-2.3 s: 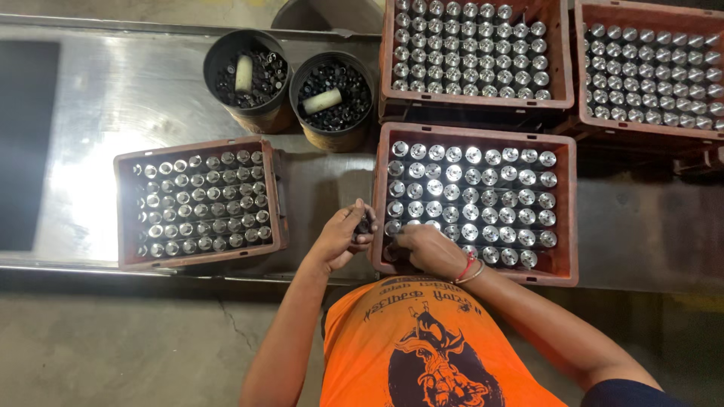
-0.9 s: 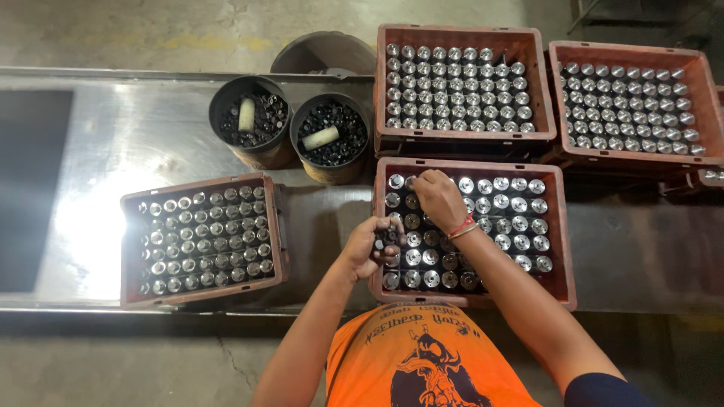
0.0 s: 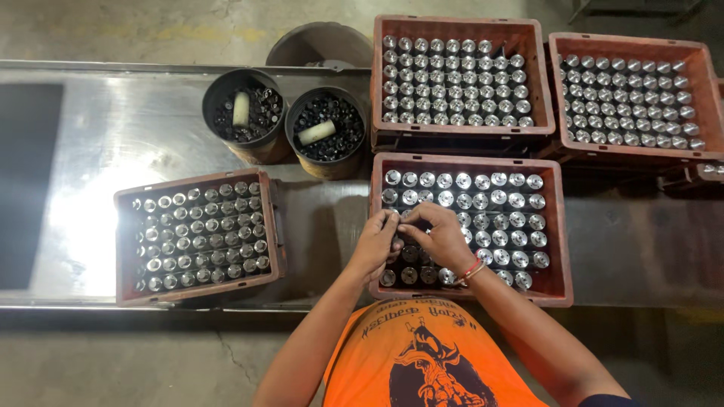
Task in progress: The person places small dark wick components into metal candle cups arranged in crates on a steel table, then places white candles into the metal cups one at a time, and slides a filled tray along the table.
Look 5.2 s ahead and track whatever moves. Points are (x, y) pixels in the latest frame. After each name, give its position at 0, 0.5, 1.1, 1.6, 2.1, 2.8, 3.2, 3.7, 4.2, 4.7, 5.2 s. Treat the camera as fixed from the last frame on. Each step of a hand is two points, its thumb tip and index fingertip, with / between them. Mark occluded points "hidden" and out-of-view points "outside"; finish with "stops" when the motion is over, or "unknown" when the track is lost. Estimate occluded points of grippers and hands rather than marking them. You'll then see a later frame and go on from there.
handful of small dark metal components: (395, 241) (390, 232) (391, 243) (387, 234) (390, 243) (388, 237) (388, 241) (404, 253) (403, 249) (402, 240) (407, 240)
left hand: (395, 214)/(400, 222) (387, 208)/(395, 221) (401, 214)/(407, 233) (388, 213)/(397, 224) (394, 218)/(405, 230) (389, 213)/(406, 214) (389, 218)/(403, 220) (413, 232)/(419, 238) (406, 231)/(413, 241) (403, 219)/(414, 220) (415, 225)/(417, 214)
right hand: (401, 228)/(406, 221) (409, 204)/(412, 202) (406, 235)/(405, 222) (412, 220)/(411, 217) (406, 228)/(401, 215) (422, 229)/(417, 227) (414, 240)/(413, 235) (415, 243)/(411, 228) (425, 176)/(430, 173) (421, 196)/(417, 198) (427, 218)/(423, 214)

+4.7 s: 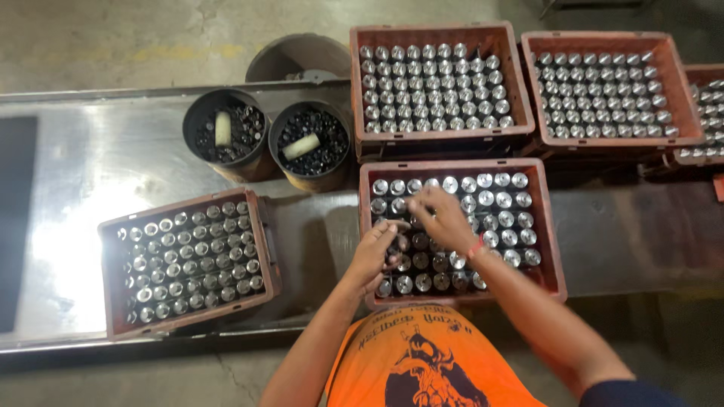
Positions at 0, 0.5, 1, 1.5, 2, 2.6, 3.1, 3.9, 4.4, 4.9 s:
handful of small dark metal components: (395, 249) (400, 249) (389, 253) (400, 258) (391, 264) (401, 260) (398, 263) (396, 266) (400, 254) (376, 262)
left hand: (394, 228)/(405, 228) (406, 233)/(407, 221) (393, 239)/(394, 234) (411, 241)/(403, 244) (391, 257)/(394, 249) (406, 249)/(413, 244) (395, 239)/(411, 248) (393, 244)/(399, 243) (409, 246)/(404, 240) (379, 251)/(380, 240)
right hand: (410, 204)/(406, 206) (418, 225)/(414, 221) (428, 217)/(414, 203) (415, 256)/(411, 246) (418, 229)/(420, 225) (414, 257)/(410, 242) (422, 231)/(427, 229) (422, 251)/(419, 247) (425, 237)/(417, 233) (409, 259)/(412, 252)

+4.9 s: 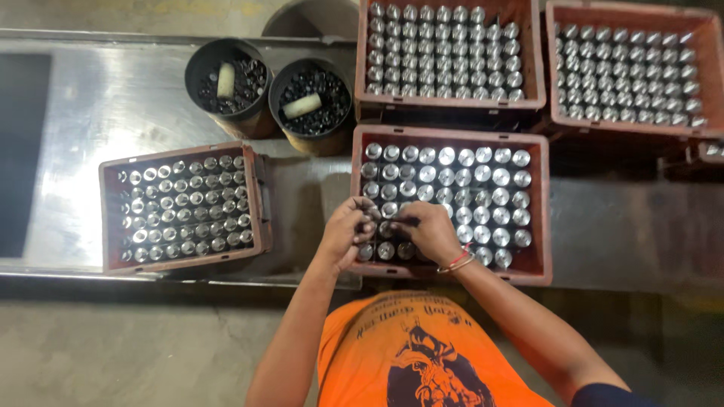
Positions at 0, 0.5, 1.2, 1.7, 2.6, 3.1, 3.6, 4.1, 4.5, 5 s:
handful of small dark metal components: (363, 226) (371, 215) (391, 225) (380, 233) (372, 229) (374, 228) (388, 239) stops
left hand: (367, 215)/(370, 205) (384, 207)/(385, 202) (409, 217)/(407, 209) (386, 204)/(388, 211) (385, 203)/(389, 218) (388, 210)/(400, 216) (402, 232)/(399, 230) (396, 225)/(406, 221) (400, 222)/(413, 223) (404, 233)/(405, 221)
right hand: (395, 225)/(399, 220) (404, 236)/(398, 230) (419, 225)/(419, 210) (410, 242)/(408, 232) (405, 258)/(396, 245) (402, 261)/(395, 261) (403, 236)/(402, 233) (414, 258)/(416, 252) (421, 255)/(419, 255) (405, 238)/(405, 233)

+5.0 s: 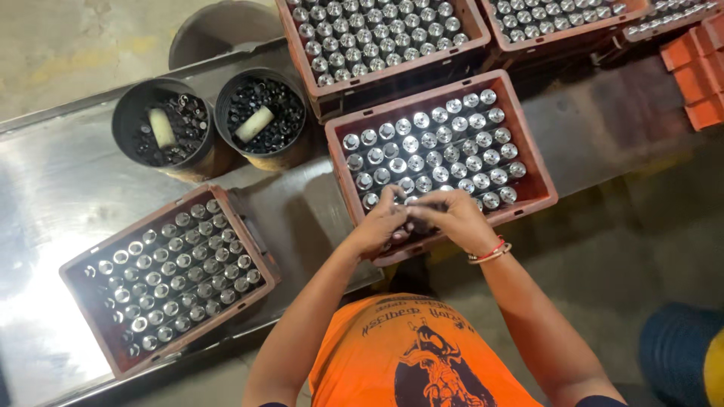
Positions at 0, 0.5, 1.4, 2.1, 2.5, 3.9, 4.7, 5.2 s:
left hand: (410, 210)/(406, 198) (407, 195)/(420, 200) (418, 213)/(415, 205) (404, 206)/(412, 205) (407, 195)/(413, 193) (410, 208)/(402, 196) (397, 204)/(397, 195) (396, 205)/(394, 196)
right hand: (415, 214)/(412, 209) (451, 215)/(444, 210) (424, 225)/(422, 205) (430, 205)/(433, 202) (433, 209)/(434, 200) (412, 208)/(414, 199) (429, 176)/(413, 155) (440, 196)/(438, 188)

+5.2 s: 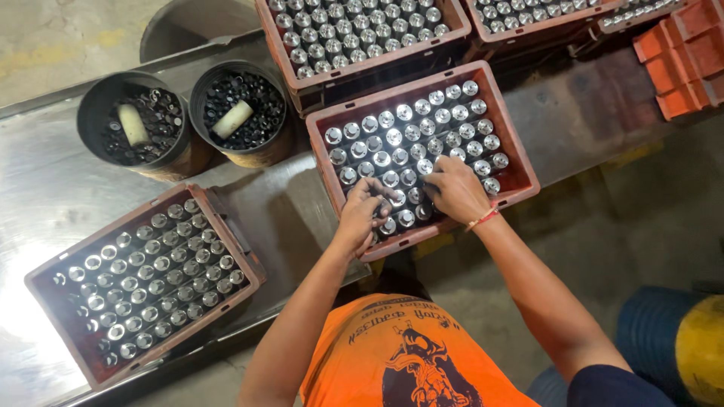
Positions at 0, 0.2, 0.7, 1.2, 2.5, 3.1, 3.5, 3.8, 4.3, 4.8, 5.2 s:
handful of small dark metal components: (377, 210) (376, 210) (374, 210) (381, 205) (379, 201) (393, 231) (381, 188) (384, 176) (370, 169) (360, 175) (355, 163)
left hand: (382, 199)/(379, 189) (383, 200)/(380, 190) (381, 203)/(379, 192) (391, 198)/(386, 192) (390, 206)/(386, 186) (396, 221)/(397, 212) (378, 173)/(387, 173) (386, 155)/(393, 163) (381, 159)/(381, 153) (367, 163)/(369, 155) (365, 154)/(361, 149)
right hand: (425, 189)/(422, 181) (424, 186)/(421, 180) (421, 179)/(419, 178) (426, 188)/(428, 179) (407, 213)/(390, 197) (390, 147)/(389, 142) (395, 169)/(384, 153) (394, 155)/(386, 146) (387, 115)/(387, 112) (389, 130)/(381, 118) (386, 146)/(385, 142)

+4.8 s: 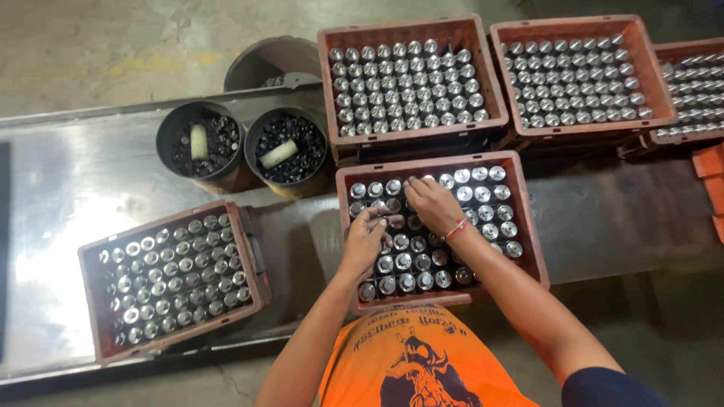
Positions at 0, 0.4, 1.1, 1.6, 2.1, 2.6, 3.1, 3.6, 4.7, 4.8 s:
handful of small dark metal components: (377, 230) (374, 217) (390, 228) (375, 214) hidden hidden hidden hidden hidden hidden
handful of small dark metal components: hidden hidden hidden hidden hidden hidden (226, 142) (228, 147) (298, 194) (361, 231)
left hand: (385, 220)/(389, 212) (386, 212)/(383, 205) (403, 226)/(400, 219) (382, 224)/(380, 206) (404, 226)/(396, 193) (339, 177)/(336, 168) (235, 138)/(220, 136) (245, 140)/(244, 143) (287, 169)/(298, 176) (362, 211)/(373, 224)
right hand: (412, 195)/(406, 183) (407, 208)/(407, 204) (406, 225)/(410, 225) (430, 190)/(428, 186) (404, 239)/(405, 227) (435, 208)/(434, 199) (444, 215)/(446, 197) (462, 255)/(472, 237) (441, 258)/(447, 239) (425, 260)/(431, 236)

